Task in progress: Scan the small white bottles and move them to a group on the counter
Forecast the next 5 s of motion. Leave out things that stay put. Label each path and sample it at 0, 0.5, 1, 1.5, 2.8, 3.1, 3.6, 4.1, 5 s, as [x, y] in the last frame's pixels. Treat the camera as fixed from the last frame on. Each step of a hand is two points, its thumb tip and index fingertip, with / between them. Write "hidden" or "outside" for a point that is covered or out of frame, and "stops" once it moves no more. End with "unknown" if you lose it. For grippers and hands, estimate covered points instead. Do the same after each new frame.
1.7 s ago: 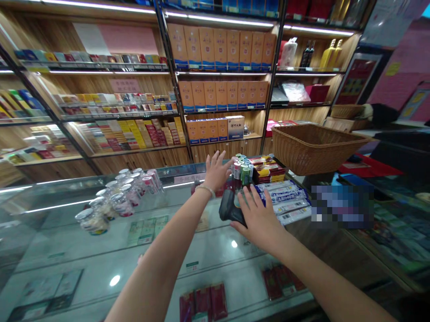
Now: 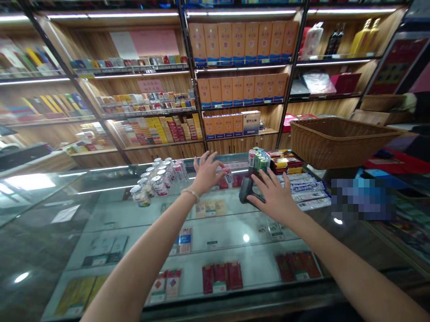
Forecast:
small white and pink bottle: [228, 175] [218, 191] [217, 197] [219, 203] [224, 199] [224, 201] [224, 204] [223, 204] [216, 196]
left hand: [224, 172]/[223, 169] [215, 189]/[213, 185] [213, 194]/[212, 191] [216, 200]/[215, 196] [211, 203]/[210, 198] [213, 206]/[211, 199] [216, 209]/[215, 203] [216, 208]/[214, 204] [209, 201]/[207, 197]
right hand: [249, 194]/[252, 177] [244, 198]/[245, 182] [236, 201]/[239, 184] [225, 211]/[227, 198] [233, 203]/[234, 201] [234, 203]/[235, 201] [234, 204]/[234, 202] [233, 205]/[234, 201] [247, 209]/[253, 182]

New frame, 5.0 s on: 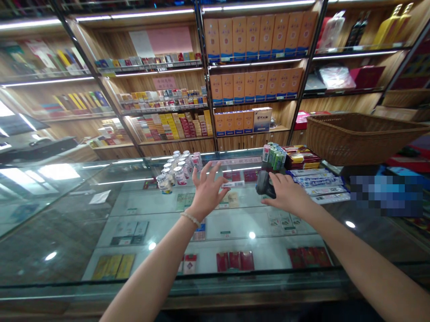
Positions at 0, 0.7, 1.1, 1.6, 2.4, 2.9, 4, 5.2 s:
small white and pink bottle: [234, 184] [229, 180] [226, 178] [226, 177] [226, 177] [228, 178] [229, 179] [232, 181]
black handheld barcode scanner: [268, 186] [267, 180] [258, 185] [251, 195] [254, 190] [263, 182] [263, 183] [281, 194]
left hand: [227, 188]/[226, 185] [223, 184]/[221, 182] [220, 183]/[218, 180] [219, 183]/[217, 180] [219, 183]/[217, 180] [220, 183]/[219, 180] [221, 184]/[220, 181] [224, 185]/[222, 182]
right hand: [263, 198]/[269, 173] [268, 190]/[270, 184] [259, 197]/[259, 190] [253, 208]/[255, 202] [259, 200]/[260, 192] [267, 191]/[268, 184] [261, 192]/[268, 181] [239, 184]/[238, 177]

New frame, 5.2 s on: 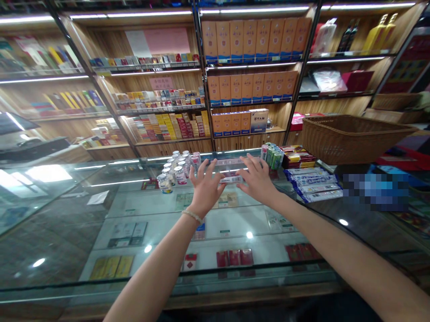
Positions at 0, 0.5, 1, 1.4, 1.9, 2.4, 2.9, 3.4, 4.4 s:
small white and pink bottle: [232, 180] [231, 182] [231, 183] [232, 181] [233, 187] [234, 189] [235, 188] [229, 186] [195, 188]
left hand: [224, 184]/[223, 181] [227, 185]/[226, 181] [231, 185]/[230, 178] [230, 183]/[228, 177] [232, 188]/[229, 185] [234, 190]/[232, 184] [230, 187]/[229, 184] [225, 182]/[225, 181] [191, 186]/[191, 185]
right hand: [239, 183]/[238, 176] [239, 184]/[239, 182] [237, 189]/[237, 188] [238, 187]/[237, 185] [239, 181]/[237, 179] [238, 183]/[237, 183] [239, 183]/[238, 182] [234, 180]/[233, 180] [199, 183]/[198, 182]

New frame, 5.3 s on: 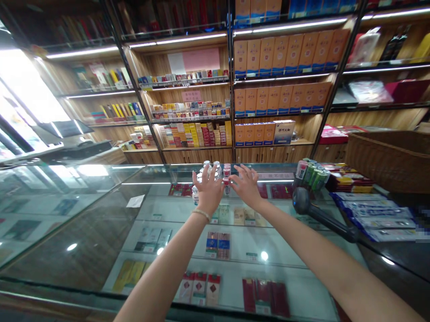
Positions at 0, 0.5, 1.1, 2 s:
left hand: [223, 184]/[223, 184] [222, 182]/[226, 176] stops

